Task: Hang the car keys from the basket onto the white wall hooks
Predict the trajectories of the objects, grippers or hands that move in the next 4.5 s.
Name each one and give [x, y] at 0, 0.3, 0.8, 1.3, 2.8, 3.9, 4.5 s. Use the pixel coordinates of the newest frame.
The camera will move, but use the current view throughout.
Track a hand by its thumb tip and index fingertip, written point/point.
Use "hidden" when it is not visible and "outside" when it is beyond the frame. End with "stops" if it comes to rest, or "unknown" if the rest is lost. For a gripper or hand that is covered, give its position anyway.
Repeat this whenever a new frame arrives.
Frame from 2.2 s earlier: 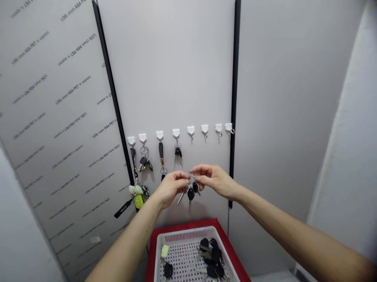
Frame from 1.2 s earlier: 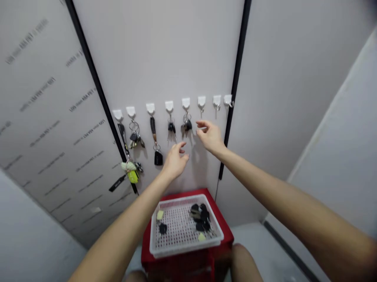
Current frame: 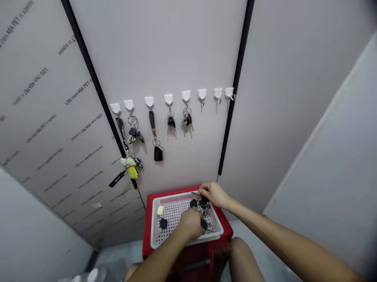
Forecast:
bunch of black and silver keys: [203, 205] [181, 196] [182, 185] [184, 181] [201, 116] stops
chunky black keys on ring: [194, 204] [194, 204] [194, 204] [194, 204] [195, 205] [194, 206] [205, 153]
left hand: [202, 232]/[204, 224] [188, 203]/[187, 201] [186, 184]/[184, 178] [187, 174]/[189, 171] [189, 205]/[188, 196] [193, 211]/[193, 206] [194, 162]/[196, 157]
right hand: [200, 191]/[203, 198] [198, 201]/[195, 200] [189, 185]/[185, 184] [186, 182]/[183, 181] [200, 203]/[196, 201] [199, 208]/[194, 208] [210, 147]/[208, 146]

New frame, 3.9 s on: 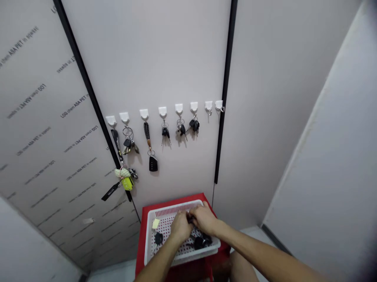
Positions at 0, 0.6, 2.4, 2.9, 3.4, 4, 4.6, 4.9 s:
chunky black keys on ring: [190, 218] [198, 163] hidden hidden [207, 126] stops
dark keys on large ring: [201, 241] [201, 241] hidden hidden [213, 185] [221, 120] [221, 124] [221, 124]
left hand: [189, 223]/[189, 218] [187, 172]/[190, 166] unknown
right hand: [195, 219]/[190, 219] [202, 156]/[201, 156] unknown

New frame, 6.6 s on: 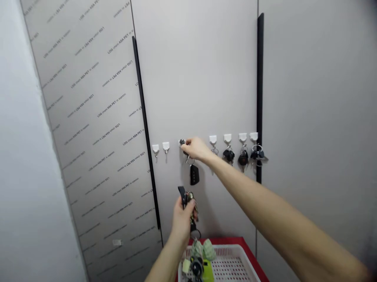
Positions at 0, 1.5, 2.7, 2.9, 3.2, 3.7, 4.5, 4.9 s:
lanyard keychain with neon green fob: [200, 252] outside outside outside outside outside outside outside
key bunch with brass-colored tag: [192, 204] hidden hidden hidden hidden outside stops
black car fob with leather strap: [193, 166] hidden hidden hidden outside stops
bunch of black and silver keys: [229, 156] [236, 146] hidden hidden hidden hidden hidden hidden
chunky black keys on ring: [243, 158] hidden [246, 157] [250, 149] [249, 157] hidden hidden hidden
dark keys on large ring: [258, 155] [258, 155] [261, 154] [262, 147] [257, 150] [222, 260] stops
left hand: [195, 201]/[192, 199] [217, 149]/[218, 152] [256, 162]/[251, 161] [260, 145]/[261, 148] [260, 151]/[259, 153] [219, 244]/[218, 247] [190, 197]/[197, 223] [188, 280]/[186, 276]
right hand: [187, 151]/[188, 154] [243, 145]/[238, 141] [267, 156]/[268, 149] [274, 141]/[267, 138] [263, 148]/[253, 147] [228, 239]/[232, 252] [208, 195]/[212, 221] outside

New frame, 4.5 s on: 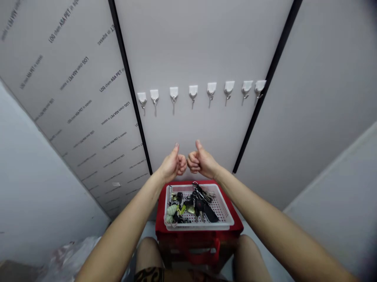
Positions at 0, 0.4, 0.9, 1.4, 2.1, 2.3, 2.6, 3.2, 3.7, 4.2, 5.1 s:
lanyard keychain with neon green fob: [176, 211] [174, 211] [183, 198] [169, 182] [151, 150] [152, 153] [147, 151] [151, 151] stops
key bunch with brass-colored tag: [190, 208] [190, 208] [190, 208] [190, 208] [190, 208] [190, 208] [190, 208] [187, 210] [181, 194] [178, 185] [158, 119]
left hand: [177, 146]/[182, 166] [172, 203]/[171, 201] [183, 193]/[185, 187] [172, 148]/[172, 151] [145, 120]/[146, 127] [149, 124]/[150, 129] [144, 135]/[139, 130] [186, 209]/[185, 200] [181, 197]/[184, 194] [174, 179]/[174, 175] [153, 117]/[154, 108]
right hand: [195, 143]/[197, 164] [185, 213]/[177, 206] [186, 186]/[183, 186] [167, 134]/[167, 131] [138, 108]/[142, 107] [140, 111]/[143, 110] [157, 143]/[158, 142] [196, 198]/[195, 198] [203, 199]/[193, 197] [182, 177]/[180, 182] [156, 102]/[154, 106]

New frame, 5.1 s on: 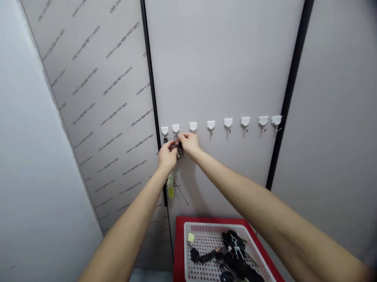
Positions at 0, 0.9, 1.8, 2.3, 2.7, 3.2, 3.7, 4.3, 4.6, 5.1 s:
black car fob with leather strap: [247, 272] [215, 253] [206, 206] [199, 174] [200, 162] [197, 164] stops
small bunch of black-headed keys: hidden hidden [224, 255] [224, 255] [224, 255] [224, 255] [223, 253] [221, 235] [220, 213] [212, 143]
left hand: [176, 149]/[176, 141] [208, 259]/[209, 253] [211, 200]/[206, 198] [202, 171]/[200, 171] [199, 156]/[199, 157] [197, 168]/[197, 164] [223, 265]/[220, 247] [215, 237]/[221, 223] [216, 215]/[217, 204] [214, 153]/[214, 142]
right hand: [179, 136]/[177, 140] [222, 255]/[218, 252] [207, 210]/[205, 209] [199, 157]/[197, 162] [196, 141]/[197, 148] [199, 149]/[197, 153] [239, 251]/[231, 244] [221, 229]/[219, 230] [223, 207]/[224, 210] [217, 134]/[218, 136]

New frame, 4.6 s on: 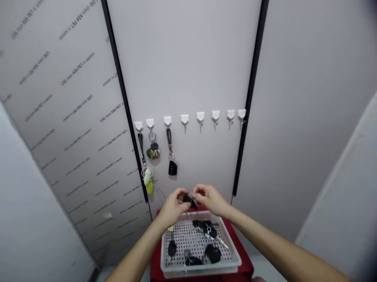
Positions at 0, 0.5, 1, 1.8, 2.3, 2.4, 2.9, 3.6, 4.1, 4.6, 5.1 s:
small bunch of black-headed keys: [190, 201] [183, 136] [186, 140] stops
bunch of black and silver keys: hidden hidden hidden hidden hidden hidden [202, 227] [202, 227] [199, 231] [201, 217] [218, 177]
dark keys on large ring: [209, 230] [209, 230] [209, 230] [201, 230] [202, 227] [201, 223] [206, 149] [202, 145] stops
left hand: [187, 204]/[189, 194] [184, 146]/[185, 135] [183, 162]/[182, 151] [198, 238]/[202, 230] [197, 216]/[201, 221] [197, 207]/[200, 212] [205, 156]/[206, 144] [191, 196]/[191, 186] [198, 238]/[198, 229] [200, 211]/[197, 207] [200, 178]/[201, 175]
right hand: [193, 196]/[194, 199] [188, 127]/[188, 130] [193, 141]/[191, 141] [200, 222]/[199, 226] [200, 214]/[198, 220] [199, 210]/[196, 211] [205, 137]/[204, 139] [208, 181]/[204, 179] [206, 234]/[203, 234] [202, 217]/[203, 220] [217, 172]/[217, 177]

